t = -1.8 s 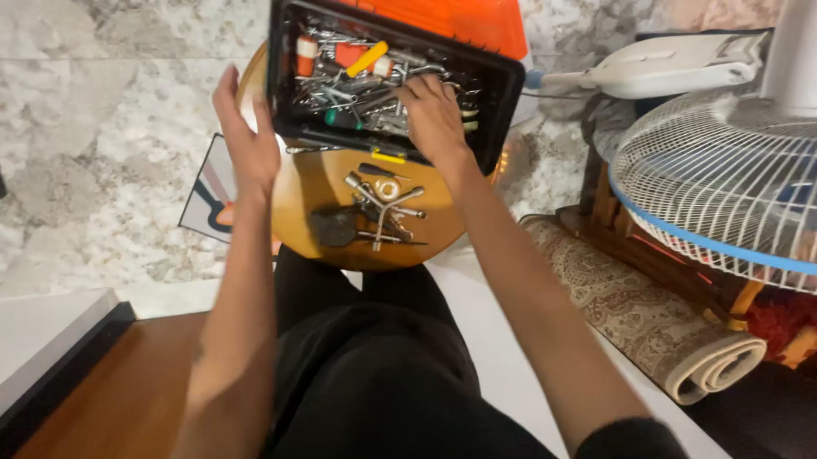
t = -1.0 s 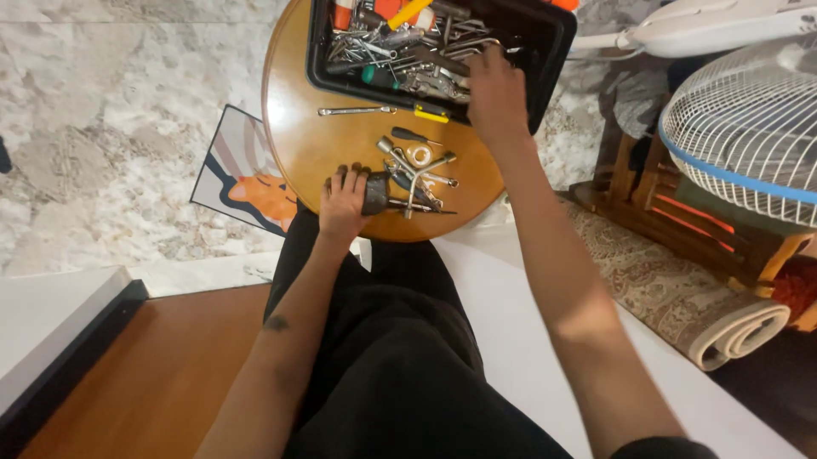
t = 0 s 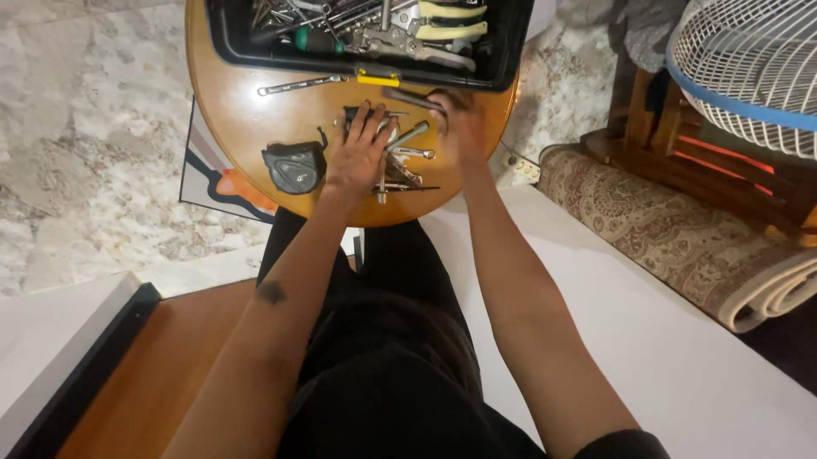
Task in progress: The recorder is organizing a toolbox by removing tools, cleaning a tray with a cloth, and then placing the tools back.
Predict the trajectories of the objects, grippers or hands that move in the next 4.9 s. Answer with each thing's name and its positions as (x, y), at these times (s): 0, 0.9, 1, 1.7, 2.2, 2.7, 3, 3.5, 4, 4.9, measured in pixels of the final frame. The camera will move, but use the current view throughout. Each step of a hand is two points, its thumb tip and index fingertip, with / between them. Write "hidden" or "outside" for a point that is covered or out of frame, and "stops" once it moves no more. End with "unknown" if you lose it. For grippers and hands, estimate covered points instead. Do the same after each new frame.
dark metal bar: (419, 101) (392, 82) stops
cream-handled pruning shears: (437, 20) (437, 20) (437, 20) (384, 5) (393, 7) (392, 14) (404, 22) (404, 36) (314, 137) (312, 122)
silver locking pliers: (415, 51) (415, 51) (415, 51) (415, 51) (415, 51) (391, 42) (402, 47) (415, 57) (330, 138) (260, 117)
left hand: (385, 155)/(392, 119) (372, 138)/(375, 114) (363, 143)/(365, 116) (330, 159)/(333, 131) (323, 163)/(331, 133) (327, 162)/(334, 128) (329, 159)/(332, 128) (334, 148)/(334, 122) (348, 123)/(345, 114) (294, 133)/(290, 89)
right hand: (433, 111)/(432, 96) (434, 50)/(432, 9) (418, 36)/outside (424, 72)/outside (430, 52)/(426, 3) (430, 52)/(429, 18) (442, 61)/(443, 27) (443, 70)/(451, 52) (348, 158)/(343, 127) (339, 142)/(352, 116)

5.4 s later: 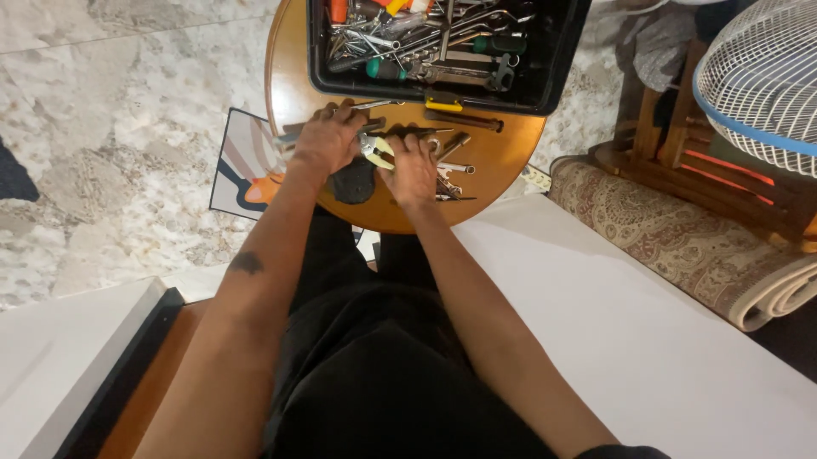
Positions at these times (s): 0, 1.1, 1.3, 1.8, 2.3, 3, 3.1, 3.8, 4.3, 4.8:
cream-handled pruning shears: (379, 152) (421, 123) (411, 118) (399, 108) (394, 109) (394, 110) (394, 109) (391, 119) stops
silver locking pliers: (325, 133) (339, 127) (340, 125) (349, 123) (361, 119) (370, 121) (363, 126) stops
yellow-handled screwdriver: (398, 5) (398, 5) (398, 5) (398, 5) (398, 5) (398, 5) (398, 5) (398, 5) outside (418, 7)
steel T-handle socket wrench: (447, 31) (447, 31) (447, 31) (447, 31) (447, 31) (447, 31) (447, 31) (447, 31) (438, 11) (424, 23)
left hand: (353, 144)/(361, 115) (356, 148)/(368, 107) (355, 136)/(368, 115) (367, 144)/(372, 118) (352, 129)/(348, 96) (349, 130)/(353, 87) (353, 134)/(355, 96) (388, 55)/(380, 1) (380, 48)/outside (368, 58)/(392, 26)
right hand: (381, 171)/(388, 141) (435, 143)/(433, 109) (424, 138)/(422, 103) (424, 120)/(413, 93) (415, 125)/(406, 91) (421, 123)/(408, 91) (424, 119)/(410, 88) (449, 103)/(452, 96) (421, 48)/(442, 27) (436, 37)/(429, 38)

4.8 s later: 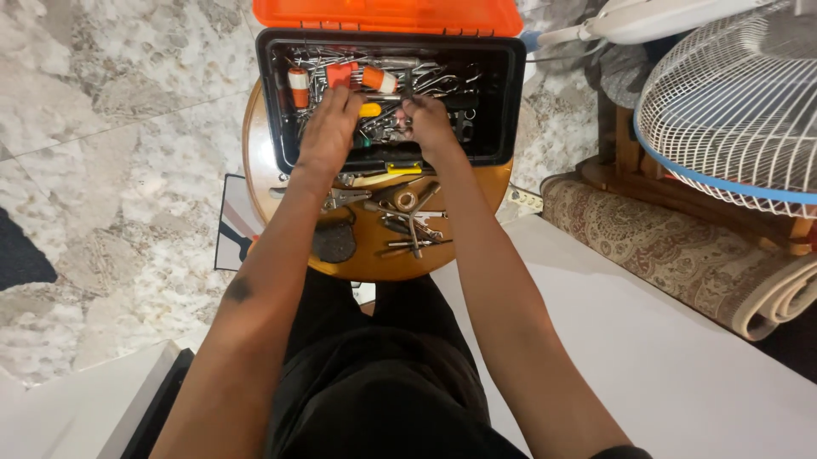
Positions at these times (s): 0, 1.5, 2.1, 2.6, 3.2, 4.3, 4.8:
yellow-handled screwdriver: (366, 111) (236, 87) stops
steel T-handle socket wrench: (387, 97) (377, 110) hidden hidden hidden hidden hidden
left hand: (343, 129)/(361, 101) (338, 162)/(338, 165) (233, 170)/(240, 174) (19, 124)/(61, 138) outside outside unknown
right hand: (403, 101)/(397, 102) (389, 139)/(398, 147) (265, 156)/(270, 146) outside unknown

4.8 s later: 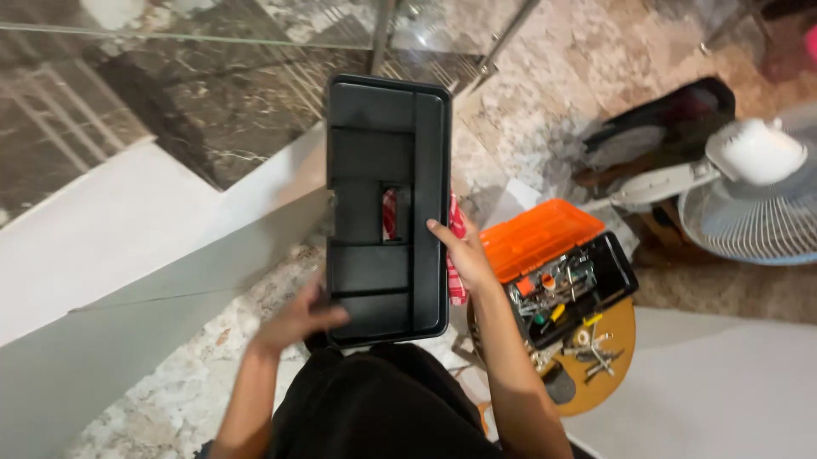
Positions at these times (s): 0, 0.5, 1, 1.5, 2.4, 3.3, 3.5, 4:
black plastic tool tray: (388, 210) (497, 346) (578, 428) (571, 458) outside outside outside outside
red and white checked cloth: (457, 249) (507, 346) (588, 297) (601, 333) (652, 370) (596, 417) (580, 432) (607, 404)
left hand: (340, 310)/(335, 258) (383, 219)/(415, 199) (477, 258)/(507, 243) (488, 285)/(518, 276) (527, 288)/(544, 279) (457, 360)/(475, 344) (447, 358)/(473, 342) (434, 329)/(483, 323)
right hand: (431, 224)/(431, 202) (495, 301)/(476, 286) (552, 290)/(562, 243) (556, 321)/(574, 294) (633, 319)/(639, 307) (556, 411)/(563, 381) (549, 445)/(540, 417) (574, 372)/(568, 338)

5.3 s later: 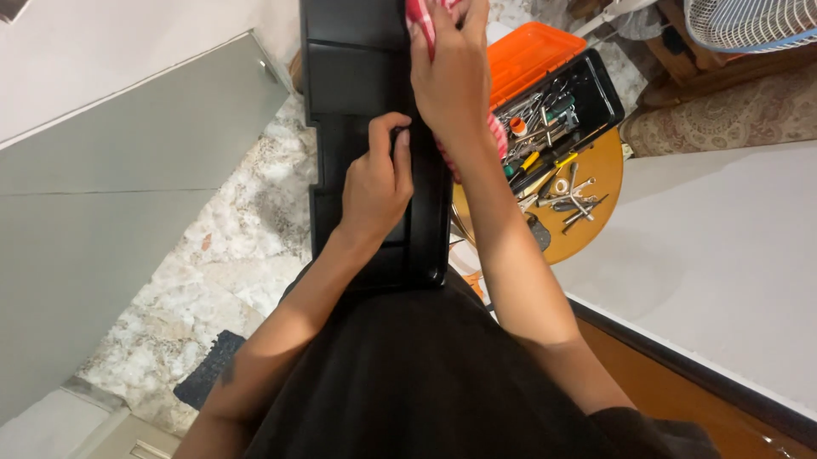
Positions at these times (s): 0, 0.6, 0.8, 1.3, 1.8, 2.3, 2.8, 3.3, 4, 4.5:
black plastic tool tray: (373, 128) (366, 138) (369, 139) (387, 156) (392, 153) (387, 113) (362, 76) (390, 106) (438, 111) (327, 93)
red and white checked cloth: (444, 51) (418, 197) (410, 237) (521, 247) (429, 267) (491, 240) (493, 192) (481, 174) (438, 188) (432, 122)
left hand: (403, 137)/(400, 120) (370, 124)/(373, 112) (368, 115)/(370, 104) (402, 130)/(405, 109) (404, 127)/(405, 108) (396, 93)/(396, 79) (368, 46)/(362, 23) (408, 115)/(424, 108) (444, 175)/(440, 157) (367, 94)/(361, 91)
right hand: (414, 27)/(424, 8) (402, 185)/(411, 171) (405, 239)/(408, 229) (440, 253)/(448, 253) (433, 273)/(436, 267) (509, 191)/(484, 199) (549, 152)/(502, 138) (483, 174)/(522, 115) (444, 154)/(442, 129) (489, 193)/(485, 199)

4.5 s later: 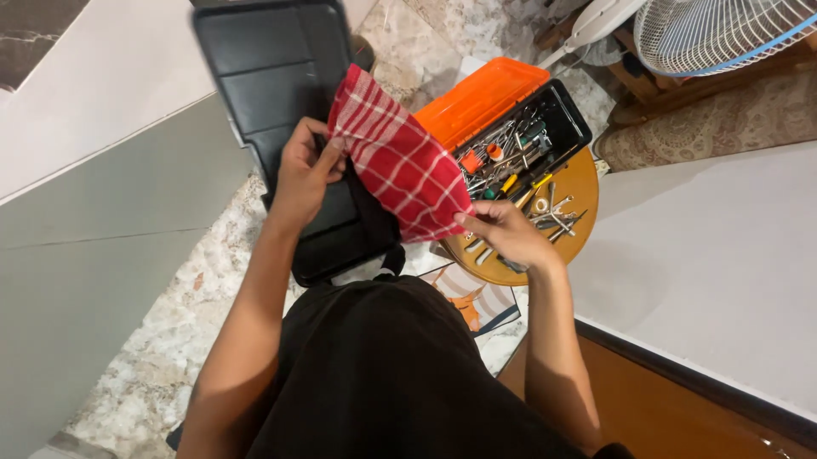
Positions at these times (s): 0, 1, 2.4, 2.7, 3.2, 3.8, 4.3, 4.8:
black plastic tool tray: (300, 140) (350, 141) (297, 188) (310, 103) (228, 114) (252, 106) (254, 97) (258, 94)
red and white checked cloth: (401, 159) (416, 187) (446, 149) (460, 153) (452, 141) (416, 116) (396, 170) (401, 165)
left hand: (338, 139)/(332, 136) (398, 171)/(383, 177) (358, 192)/(342, 181) (318, 231)/(300, 237) (271, 177)/(251, 117) (312, 187)/(304, 143) (263, 154)/(263, 85) (269, 163)/(270, 88)
right hand: (460, 220)/(457, 226) (436, 198)/(440, 207) (435, 151)/(435, 129) (454, 139)/(454, 120) (430, 166)/(428, 154) (394, 128)/(395, 108) (382, 210)/(376, 183) (376, 186)/(375, 151)

